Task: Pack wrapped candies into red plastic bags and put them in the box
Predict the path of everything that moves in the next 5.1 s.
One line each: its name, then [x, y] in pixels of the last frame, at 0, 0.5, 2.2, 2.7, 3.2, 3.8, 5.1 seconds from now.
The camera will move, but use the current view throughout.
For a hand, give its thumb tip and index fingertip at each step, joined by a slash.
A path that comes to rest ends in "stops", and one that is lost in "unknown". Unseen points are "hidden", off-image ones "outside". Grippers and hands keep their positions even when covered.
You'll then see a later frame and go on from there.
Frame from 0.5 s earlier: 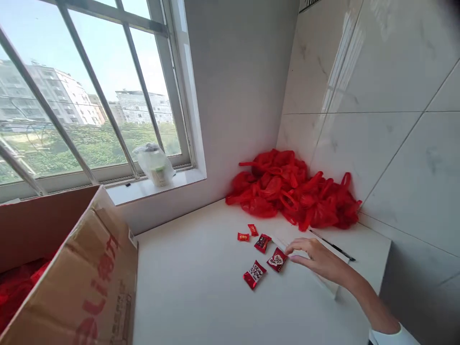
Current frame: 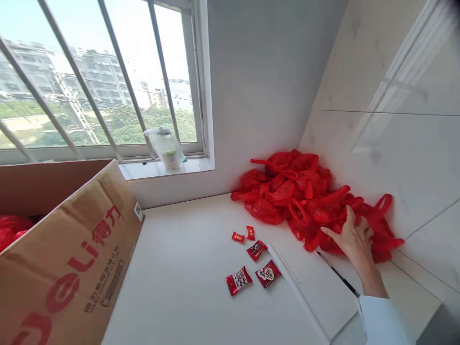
red plastic bag with candies: hidden hidden hidden hidden [223, 271] [184, 286] [190, 305]
right hand: [327, 225]/[351, 210] [254, 241]/[248, 234] [330, 210]/[345, 203] unknown

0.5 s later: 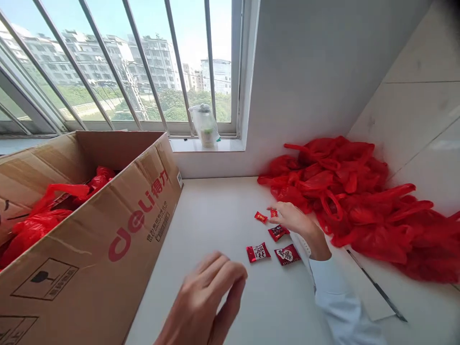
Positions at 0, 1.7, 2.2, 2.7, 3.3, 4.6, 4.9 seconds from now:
red plastic bag with candies: hidden hidden hidden [243, 236] [209, 239] [213, 253] [216, 250]
left hand: [242, 273]/[248, 275] [241, 235]/[247, 239] [219, 280]/[233, 280] [194, 261]/[200, 255] [197, 246]/[204, 233] [209, 249]/[207, 256] [207, 249]/[204, 256]
right hand: [273, 219]/[268, 212] [369, 206]/[393, 203] unknown

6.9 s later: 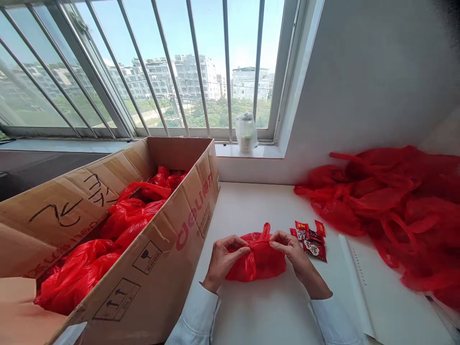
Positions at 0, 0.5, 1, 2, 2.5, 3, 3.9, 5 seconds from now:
red plastic bag with candies: [257, 257] [260, 255] [259, 254] [256, 246] [250, 265] [253, 268] [265, 269] [266, 265]
left hand: [251, 248]/[249, 251] [253, 242]/[253, 242] [249, 243]/[251, 243] [224, 230]/[219, 231] [212, 266]/[213, 278] unknown
right hand: [270, 243]/[274, 248] [261, 234]/[261, 239] [269, 229]/[265, 222] [311, 219]/[316, 202] [287, 254]/[282, 269] [272, 294]/[265, 259] [297, 262]/[287, 265] [284, 260]/[273, 262]

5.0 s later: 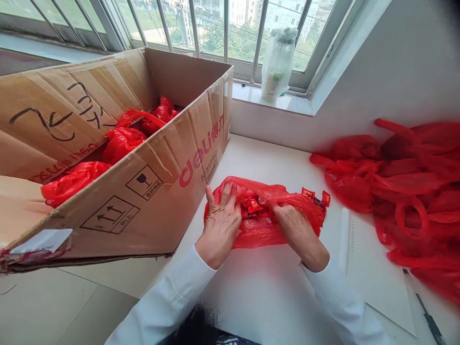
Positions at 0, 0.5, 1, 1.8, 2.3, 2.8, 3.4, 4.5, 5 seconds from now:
dark red and gold candy packet: hidden hidden hidden [306, 244] [326, 232] [322, 230] hidden [320, 230] [320, 230]
red candy packet with black character: hidden hidden hidden hidden hidden hidden hidden [258, 230] [348, 220]
left hand: [236, 223]/[237, 211] [232, 231]/[234, 210] [230, 228]/[235, 213] [228, 217]/[240, 215] [248, 216]/[247, 223] [244, 209]/[247, 213] [237, 219]/[248, 218] [256, 223]/[247, 231] [228, 220]/[237, 213]

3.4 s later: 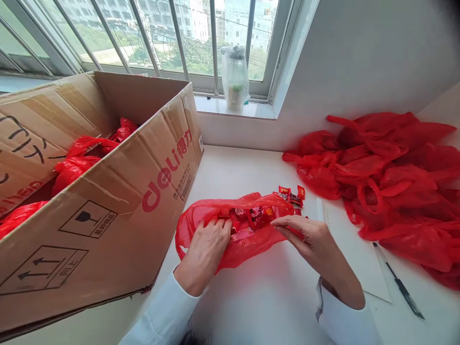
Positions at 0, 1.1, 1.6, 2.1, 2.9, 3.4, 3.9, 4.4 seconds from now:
red plastic bag with candies: [237, 230] [234, 234] [234, 234] [235, 240] [233, 240] [209, 242] [219, 248] [231, 256]
small red and gold candy: [285, 191] [285, 191] [285, 191] [285, 191] [272, 221] [253, 210] hidden hidden
red candy packet with black character: hidden [237, 243] [320, 213] [309, 201] [310, 207] stops
left hand: [216, 236]/[229, 231] [232, 237]/[225, 248] [202, 241]/[213, 231] [206, 239]/[202, 221] [216, 225]/[217, 207] unknown
right hand: [280, 226]/[271, 225] [244, 244]/[242, 245] [326, 218]/[323, 216] [306, 186]/[299, 187] [272, 222]/[272, 217] [255, 252]/[256, 248] [294, 197]/[289, 196] [282, 204]/[284, 203]

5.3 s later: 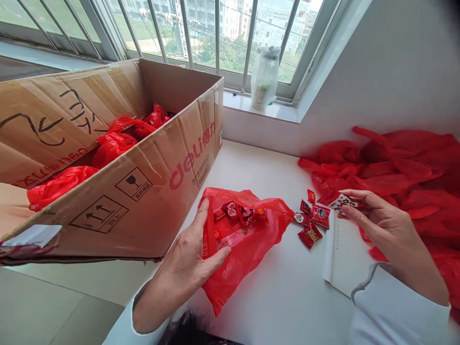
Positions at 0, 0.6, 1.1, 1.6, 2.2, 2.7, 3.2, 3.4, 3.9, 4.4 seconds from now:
red plastic bag with candies: [243, 238] [236, 247] [227, 241] [247, 213] [246, 214] [280, 218] [266, 250] [252, 237] [257, 229] [256, 241]
red candy packet with white label: [343, 202] [228, 232] hidden hidden hidden hidden hidden hidden hidden hidden
left hand: [228, 240]/[211, 195] [222, 248]/[214, 206] [162, 285]/[191, 265] [158, 120]/[151, 101] [216, 238]/[170, 171] [273, 192]/[271, 211] unknown
right hand: [342, 216]/[335, 200] [265, 224]/[257, 220] [284, 210]/[272, 203] [349, 164]/[345, 139] [331, 198]/[321, 177] [315, 223]/[301, 214] [250, 216]/[237, 193] [265, 203]/[261, 192] [283, 206]/[273, 207] [258, 224]/[245, 212]

